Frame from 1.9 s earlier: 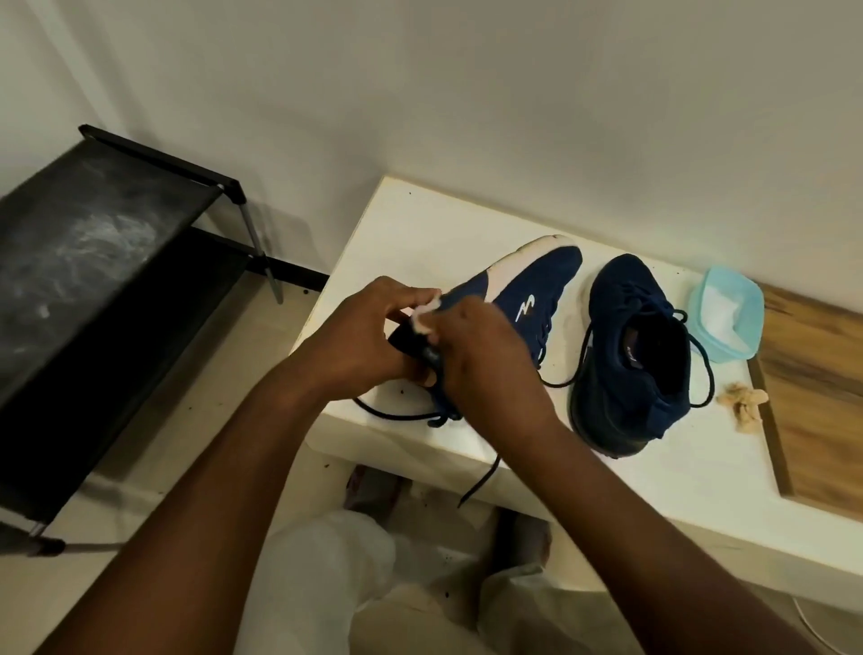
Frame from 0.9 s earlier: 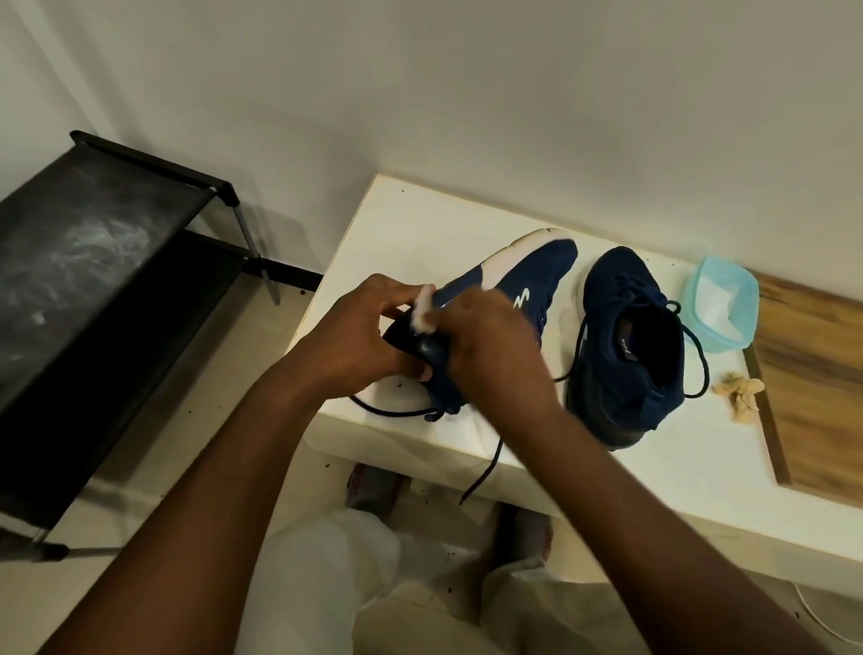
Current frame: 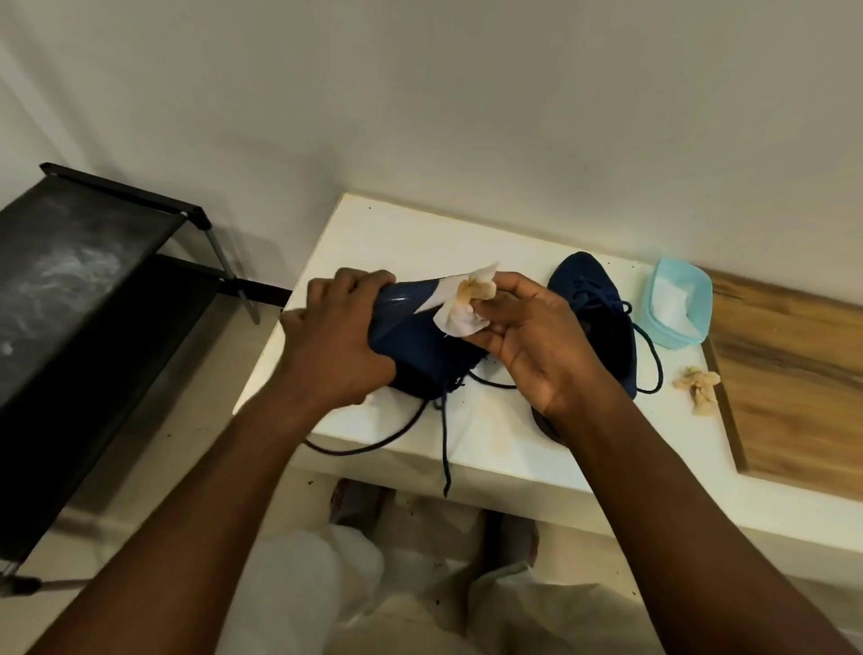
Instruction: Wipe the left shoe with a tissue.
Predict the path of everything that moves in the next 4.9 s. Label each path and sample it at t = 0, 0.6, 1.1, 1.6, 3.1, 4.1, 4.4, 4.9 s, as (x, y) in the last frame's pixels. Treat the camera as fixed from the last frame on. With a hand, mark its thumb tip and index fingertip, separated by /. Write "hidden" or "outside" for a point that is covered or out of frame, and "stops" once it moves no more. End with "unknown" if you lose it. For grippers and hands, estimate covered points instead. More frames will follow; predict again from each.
navy blue left sneaker: (431, 338) (399, 328) (398, 321) (412, 278) (410, 270) (409, 307) (408, 305) (396, 303)
stained white tissue: (464, 300) (443, 309) (444, 301) (463, 222) (492, 249) (533, 292) (517, 299) (513, 301)
left hand: (382, 369)/(391, 278) (358, 332)/(345, 292) (318, 290)/(353, 305) (361, 161)/(397, 183) (457, 254)/(466, 233) (457, 343)/(445, 365) (454, 339)/(446, 359) (439, 340)/(427, 356)
right hand: (477, 305)/(465, 287) (462, 298)/(457, 289) (455, 301)/(464, 280) (465, 228)/(471, 187) (505, 239)/(494, 226) (532, 307)/(522, 281) (525, 306)/(510, 290) (503, 309)/(499, 311)

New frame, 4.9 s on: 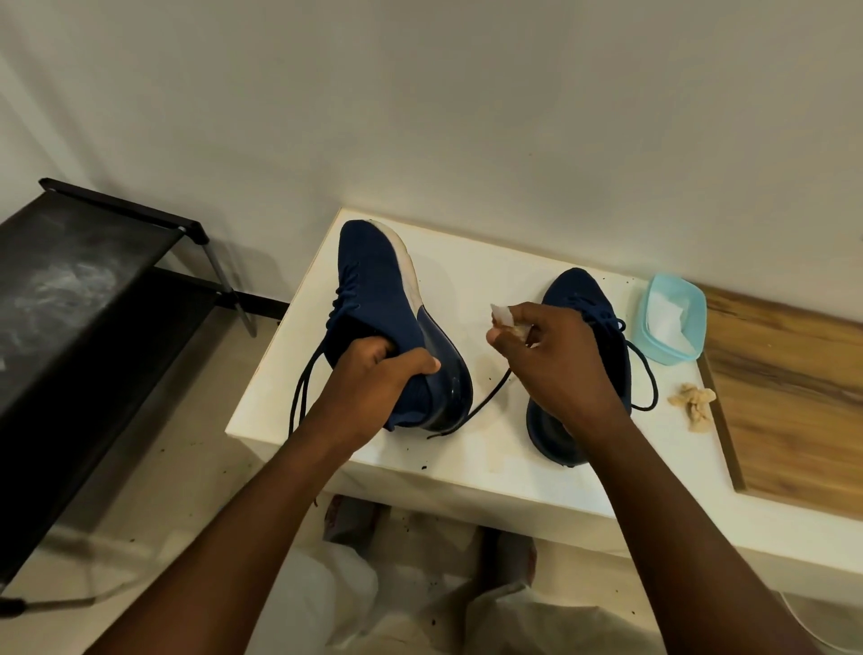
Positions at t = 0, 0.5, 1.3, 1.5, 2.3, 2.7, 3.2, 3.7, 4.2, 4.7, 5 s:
navy blue left sneaker: (388, 321) (389, 318) (382, 317) (384, 317) (380, 316) (374, 320) (371, 316) (375, 322) (390, 318) (405, 325) (415, 341)
stained white tissue: (506, 319) (505, 324) (564, 307) (515, 363) (449, 362) (421, 335) (410, 326) (432, 415) (467, 333) (468, 350) (491, 349)
left hand: (432, 358)/(419, 375) (432, 357)/(424, 361) (424, 359)/(414, 356) (428, 361)/(416, 359) (425, 356)/(409, 363) (396, 302)/(383, 310) (395, 310)/(391, 317) (381, 305)/(375, 322) (383, 261)/(412, 265) (375, 272)/(410, 274) (372, 289)/(418, 283)
right hand: (495, 327)/(492, 329) (504, 306)/(499, 313) (580, 287)/(563, 269) (503, 368)/(487, 352) (459, 368)/(451, 355) (435, 354)/(416, 347) (422, 322)/(399, 319) (445, 426)/(433, 417) (476, 347)/(475, 332) (494, 370)/(481, 343) (497, 348)/(494, 330)

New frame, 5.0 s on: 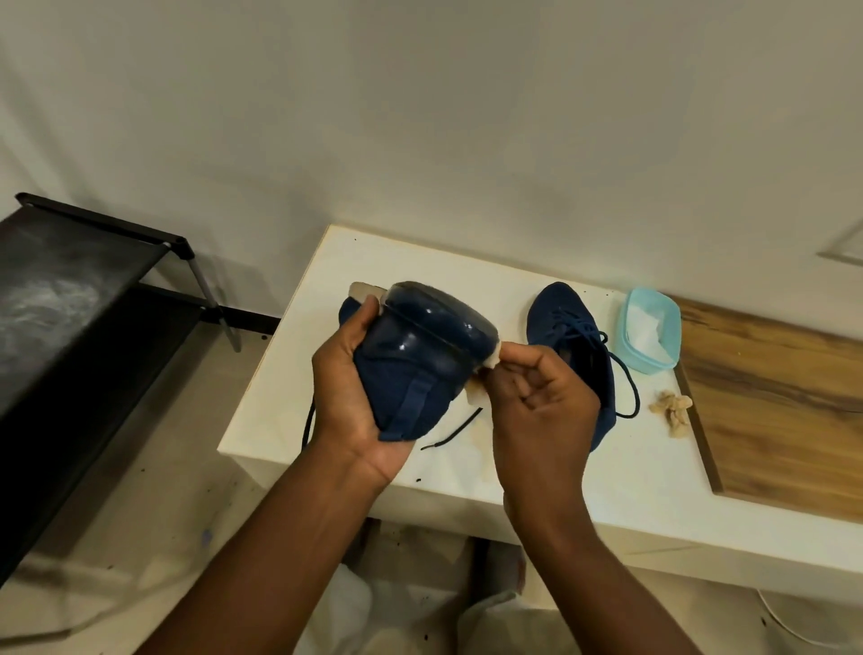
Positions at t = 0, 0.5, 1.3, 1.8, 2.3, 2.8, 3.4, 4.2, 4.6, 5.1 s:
navy blue left sneaker: (411, 358) (425, 359) (399, 362) (385, 363) (393, 376) (390, 385) (412, 383) stops
stained white tissue: (485, 365) (459, 347) (460, 388) (411, 423) (423, 315) (420, 376) (441, 280) (422, 274) (420, 276) (439, 281)
left hand: (370, 308)/(414, 303) (399, 313)/(444, 312) (422, 334)/(403, 348) (406, 328)/(378, 346) (408, 350)/(388, 351) (394, 319)/(383, 301) (427, 347)/(429, 301) (421, 349)/(418, 307) stops
right hand: (490, 364)/(488, 347) (491, 363)/(475, 344) (478, 379)/(468, 364) (415, 468)/(406, 438) (439, 312)/(424, 305) (432, 376)/(414, 365) (457, 281)/(438, 276) (436, 265)/(421, 266) (438, 275)/(423, 278) (455, 276)/(435, 271)

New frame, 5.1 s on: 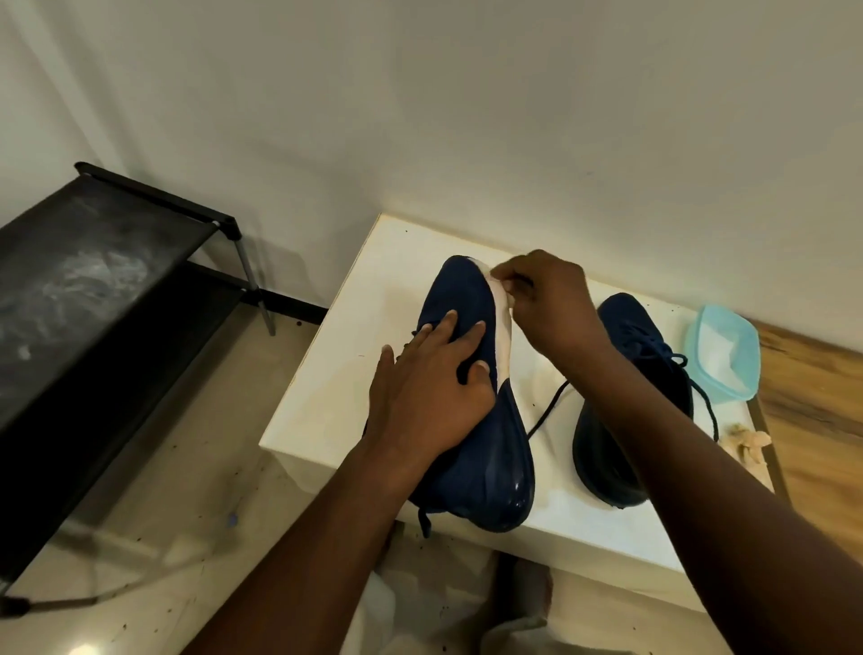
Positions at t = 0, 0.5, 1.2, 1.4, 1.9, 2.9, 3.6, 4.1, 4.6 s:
navy blue left sneaker: (469, 392) (476, 394) (469, 418) (469, 421) (473, 424) (473, 424) (477, 419) (467, 417) (472, 426)
stained white tissue: (502, 284) (511, 316) (525, 368) (520, 352) (527, 343) (516, 350) (512, 359) (522, 352) (502, 318)
left hand: (479, 358)/(477, 313) (497, 364)/(500, 324) (457, 374)/(477, 334) (480, 385)/(494, 338) (494, 338)/(506, 347) (469, 310)/(488, 298) (519, 400)/(514, 362) (514, 402)/(503, 371) (486, 397)/(479, 339)
right hand: (521, 280)/(498, 272) (497, 316)/(465, 309) (544, 358)/(533, 350) (547, 352)/(540, 335) (577, 310)/(554, 322) (525, 360)/(527, 305) (531, 381)/(507, 366) (533, 354)/(524, 357) (511, 317)/(499, 317)

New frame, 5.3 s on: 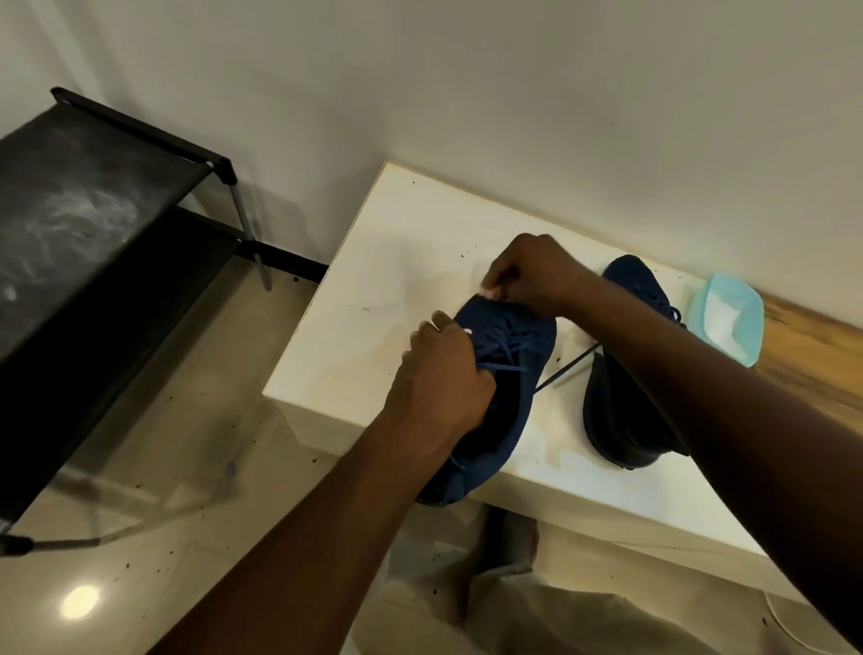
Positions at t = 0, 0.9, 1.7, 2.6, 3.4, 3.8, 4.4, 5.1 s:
navy blue left sneaker: (483, 394) (496, 398) (493, 389) (473, 369) (473, 375) (480, 371) (470, 363) (498, 357)
stained white tissue: (488, 292) (490, 325) (525, 334) (523, 347) (500, 356) (495, 352) (501, 407) (544, 433)
left hand: (469, 373)/(439, 325) (490, 363)/(414, 260) (479, 349)/(427, 243) (465, 322)/(463, 265) (463, 326)/(471, 296) (465, 328)/(479, 301) (454, 316)/(483, 308) (528, 374)/(531, 312)
right hand: (496, 296)/(483, 291) (497, 323)/(479, 329) (545, 335)/(521, 333) (537, 346)/(522, 335) (517, 368)/(501, 366) (511, 356)/(493, 350) (501, 401)/(495, 390) (558, 410)/(552, 391)

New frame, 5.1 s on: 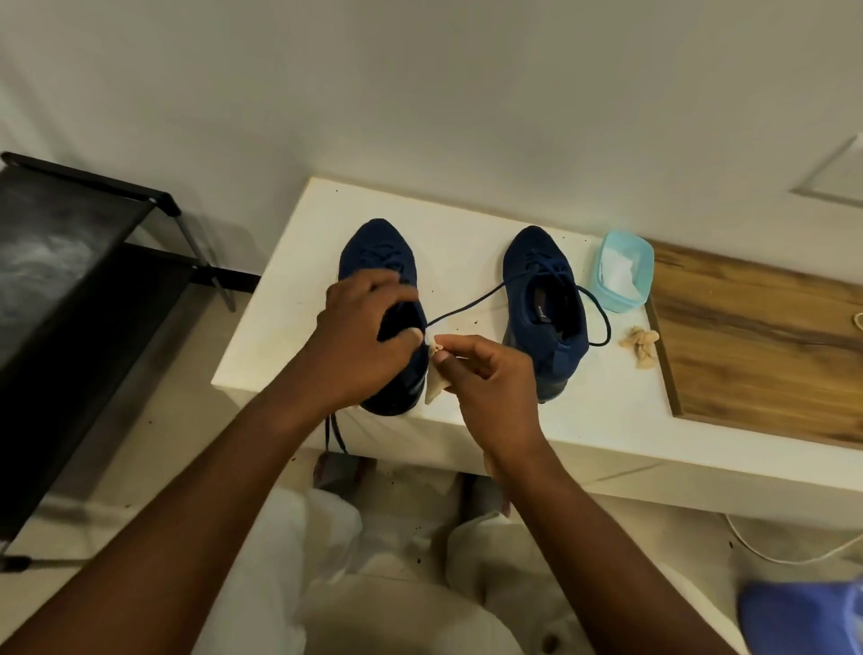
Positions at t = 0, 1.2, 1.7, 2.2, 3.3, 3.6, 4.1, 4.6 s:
navy blue left sneaker: (384, 313) (426, 296) (433, 297) (428, 280) (436, 234) (458, 220) (451, 219) (407, 221)
stained white tissue: (436, 371) (495, 318) (471, 315) (473, 248) (462, 230) (503, 189) (456, 209) (432, 278)
left hand: (416, 325)/(413, 276) (483, 320)/(484, 334) (470, 319)/(482, 329) (449, 284)/(458, 265) (411, 226)/(427, 213) (475, 235)/(456, 191) (436, 184)/(444, 178) (357, 159)/(385, 164)
right hand: (444, 350)/(437, 336) (516, 289)/(524, 280) (486, 328)/(480, 299) (500, 258)/(484, 270) (497, 252)/(488, 246) (523, 219)/(522, 209) (470, 251)/(465, 216) (446, 299)/(444, 291)

